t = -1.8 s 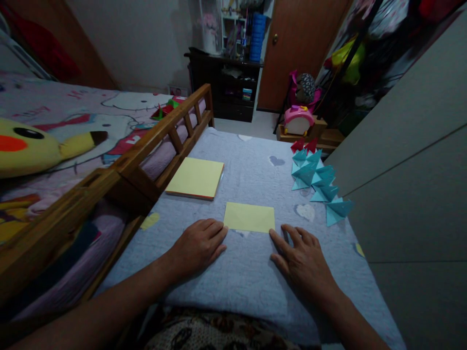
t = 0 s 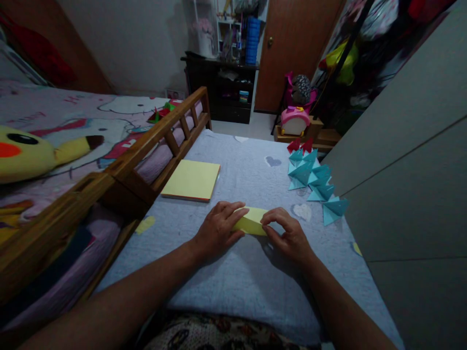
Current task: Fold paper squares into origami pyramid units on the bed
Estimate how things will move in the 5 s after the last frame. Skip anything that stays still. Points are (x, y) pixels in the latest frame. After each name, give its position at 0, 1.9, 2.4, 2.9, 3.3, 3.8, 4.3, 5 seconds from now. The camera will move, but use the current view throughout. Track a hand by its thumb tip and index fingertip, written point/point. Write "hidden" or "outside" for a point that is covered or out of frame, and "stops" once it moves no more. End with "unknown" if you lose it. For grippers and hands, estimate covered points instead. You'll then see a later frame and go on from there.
left hand: (243, 229)/(248, 212) (234, 232)/(239, 235) (235, 224)/(234, 227) (235, 221)/(241, 214) (237, 221)/(241, 221) (239, 225)/(246, 221) (245, 237)/(255, 227) (246, 245)/(254, 226)
right hand: (267, 226)/(264, 228) (278, 236)/(265, 235) (273, 223)/(271, 225) (273, 220)/(280, 201) (271, 222)/(268, 223) stops

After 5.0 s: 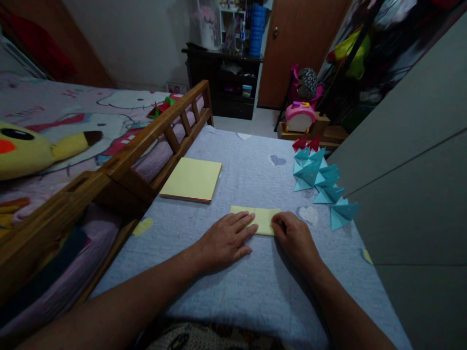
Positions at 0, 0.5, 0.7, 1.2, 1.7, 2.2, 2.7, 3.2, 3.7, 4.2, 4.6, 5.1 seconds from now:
right hand: (275, 224)/(272, 225) (275, 224)/(273, 226) (275, 224)/(273, 225) (275, 224)/(273, 225) (275, 224)/(273, 225) (277, 224)/(272, 225) (276, 225)/(269, 228) (278, 225)/(271, 222) (277, 224)/(272, 225) (273, 230)/(257, 217) (266, 228)/(256, 219) (261, 227)/(257, 224)

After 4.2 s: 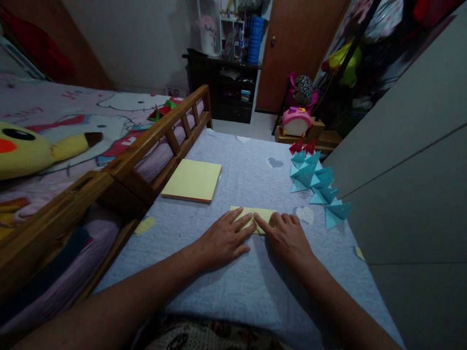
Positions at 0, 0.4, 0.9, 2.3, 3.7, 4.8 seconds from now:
yellow origami paper sheet: (255, 219) (252, 218) (252, 219) (250, 221) (257, 220) (258, 208)
left hand: (248, 248)/(257, 226) (249, 250)/(258, 227) (243, 254)/(252, 232) (227, 245)/(236, 236) (240, 232)/(248, 206) (244, 228)/(245, 208)
right hand: (271, 230)/(255, 217) (265, 227)/(254, 219) (259, 226)/(255, 223) (256, 229)/(256, 203) (275, 218)/(276, 208) (288, 212)/(285, 209)

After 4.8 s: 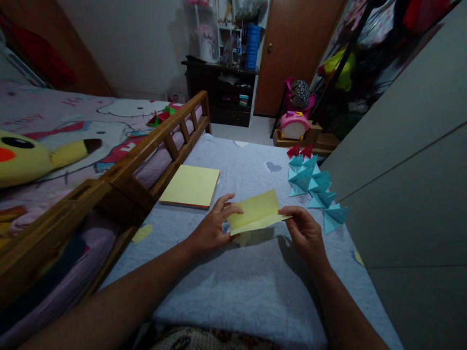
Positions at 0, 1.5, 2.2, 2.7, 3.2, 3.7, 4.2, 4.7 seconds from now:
left hand: (242, 234)/(244, 214) (233, 228)/(239, 201) (236, 227)/(236, 230) (238, 230)/(236, 234) (228, 222)/(231, 227) (227, 222)/(229, 226) (230, 219)/(230, 220) (249, 258)/(255, 235)
right hand: (286, 217)/(283, 214) (264, 234)/(256, 231) (267, 233)/(258, 232) (257, 238)/(254, 242) (263, 232)/(261, 239) (264, 233)/(263, 238) (265, 227)/(265, 216) (264, 227)/(264, 217)

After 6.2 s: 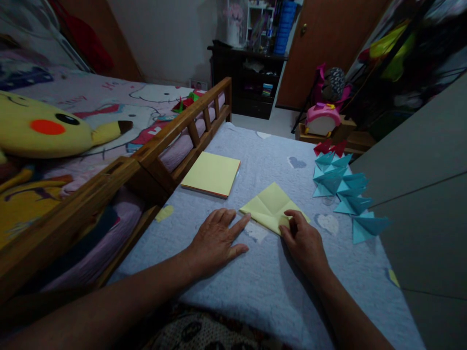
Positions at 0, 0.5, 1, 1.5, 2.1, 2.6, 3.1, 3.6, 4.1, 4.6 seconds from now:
left hand: (244, 245)/(249, 217) (245, 245)/(248, 217) (245, 245)/(247, 216) (245, 244)/(246, 215) (244, 247)/(248, 218) (244, 246)/(247, 216) (245, 246)/(246, 216) (242, 234)/(245, 211) (240, 220)/(241, 222) (241, 220)/(241, 222)
right hand: (283, 225)/(283, 216) (283, 225)/(283, 216) (283, 225)/(282, 216) (283, 225)/(282, 216) (282, 226)/(277, 221) (283, 225)/(277, 225) (282, 226)/(277, 225) (283, 226)/(277, 222) (287, 230)/(283, 216) (263, 230)/(260, 229)

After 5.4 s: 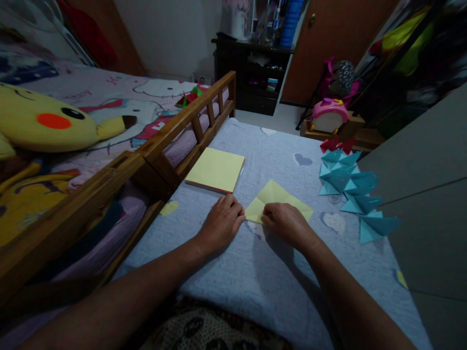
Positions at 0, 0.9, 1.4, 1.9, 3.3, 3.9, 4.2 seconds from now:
left hand: (243, 215)/(243, 218) (243, 214)/(242, 216) (244, 218)/(249, 214) (253, 252)/(255, 223) (250, 248)/(249, 219) (250, 249)/(246, 220) (250, 249)/(243, 222)

